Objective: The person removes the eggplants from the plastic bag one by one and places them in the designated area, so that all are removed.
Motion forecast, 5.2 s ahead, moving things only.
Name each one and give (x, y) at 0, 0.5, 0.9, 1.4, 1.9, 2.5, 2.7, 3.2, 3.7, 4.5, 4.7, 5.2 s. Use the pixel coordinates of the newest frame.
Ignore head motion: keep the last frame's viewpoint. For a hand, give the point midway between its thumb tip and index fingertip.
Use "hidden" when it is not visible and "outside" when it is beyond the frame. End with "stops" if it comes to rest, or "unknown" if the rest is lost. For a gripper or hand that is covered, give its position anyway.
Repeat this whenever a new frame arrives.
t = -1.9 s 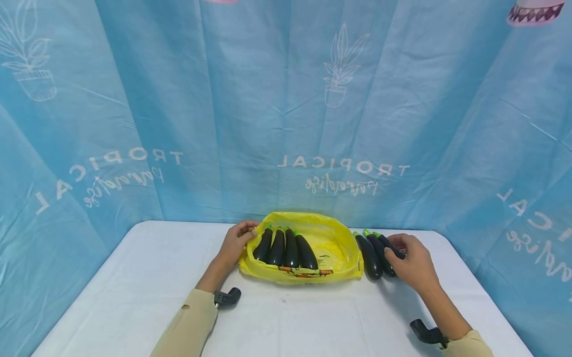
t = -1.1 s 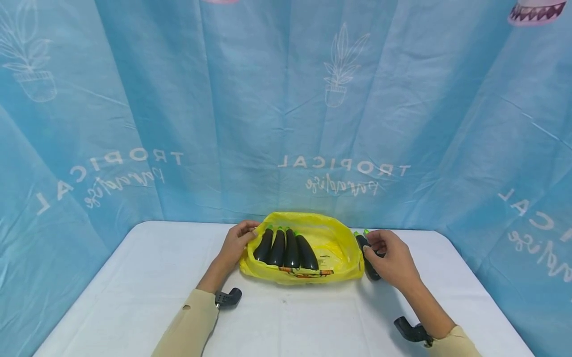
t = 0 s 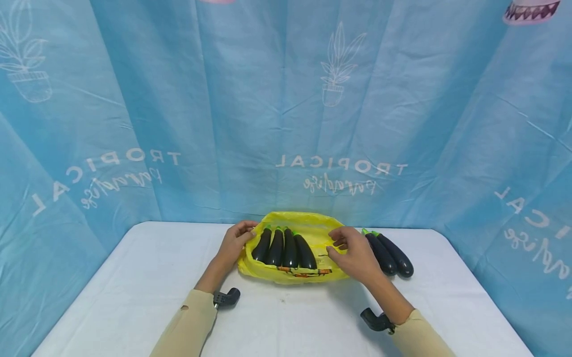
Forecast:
dark purple eggplant: (304, 252) (304, 252) (304, 252) (304, 252) (304, 253) (305, 251) (305, 252) (305, 252) (305, 252) (308, 247) (310, 246) (316, 244)
right hand: (321, 242) (310, 245) (303, 250) (302, 252) (301, 254) (300, 254) (301, 254) (301, 254) (302, 255) (307, 251) (308, 250) (313, 248)

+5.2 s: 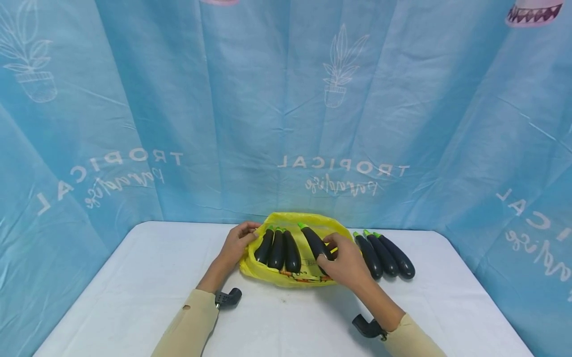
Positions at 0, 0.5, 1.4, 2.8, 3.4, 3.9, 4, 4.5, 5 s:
dark purple eggplant: (317, 245) (326, 244) (350, 242) (397, 237) (407, 240) (409, 245) (408, 246) (406, 251) (406, 252)
right hand: (314, 248) (323, 248) (350, 247) (397, 239) (408, 243) (411, 247) (411, 248) (412, 252) (412, 253)

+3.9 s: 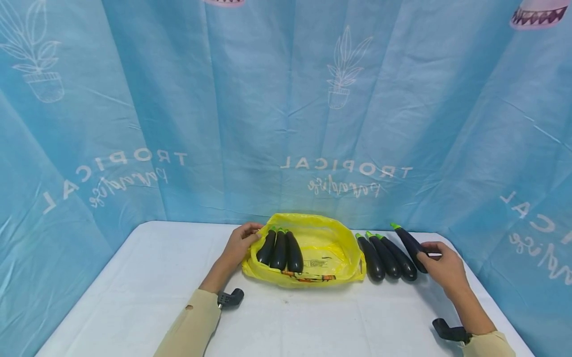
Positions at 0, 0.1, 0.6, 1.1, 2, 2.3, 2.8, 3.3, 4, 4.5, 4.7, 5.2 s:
right hand: (414, 249) (414, 250) (414, 254) (414, 255) (398, 244) (389, 243) (367, 243) (351, 244) (324, 244) (309, 246) (305, 246) (298, 246)

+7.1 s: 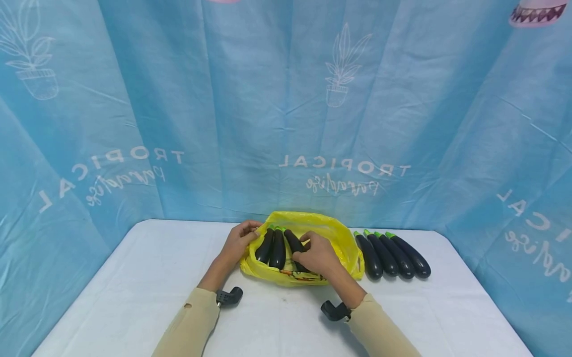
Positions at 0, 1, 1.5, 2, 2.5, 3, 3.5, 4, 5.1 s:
dark purple eggplant: (298, 249) (307, 246) (321, 244) (336, 244) (356, 244) (379, 242) (398, 239) (413, 236) (429, 249)
right hand: (290, 248) (303, 245) (318, 243) (335, 245) (354, 245) (377, 245) (396, 239) (413, 237) (431, 249)

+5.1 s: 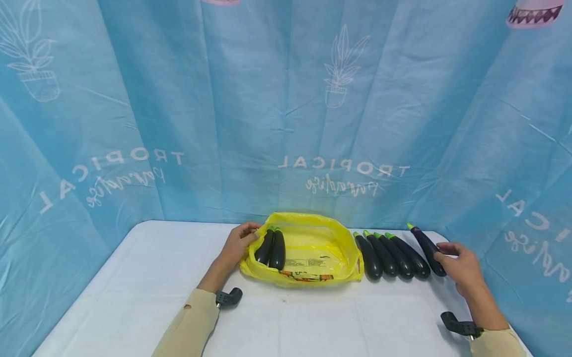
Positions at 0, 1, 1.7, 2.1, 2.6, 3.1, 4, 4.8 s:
right hand: (430, 249) (428, 254) (426, 247) (409, 240) (385, 237) (365, 237) (329, 240) (304, 243)

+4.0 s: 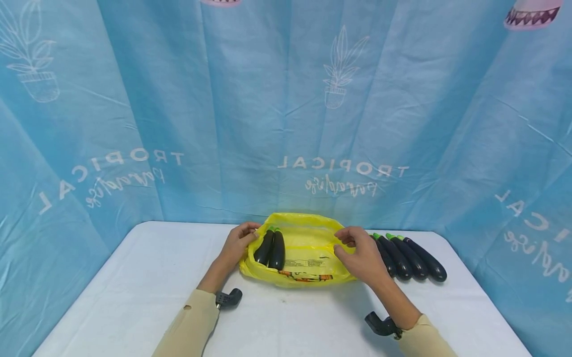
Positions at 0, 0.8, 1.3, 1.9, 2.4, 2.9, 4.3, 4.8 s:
dark purple eggplant: (277, 251) (277, 251) (277, 251) (277, 251) (277, 250) (279, 251) (288, 247) (291, 246)
right hand: (329, 241) (303, 244) (289, 246) (277, 245) (271, 248) (273, 247) (281, 248) (285, 249)

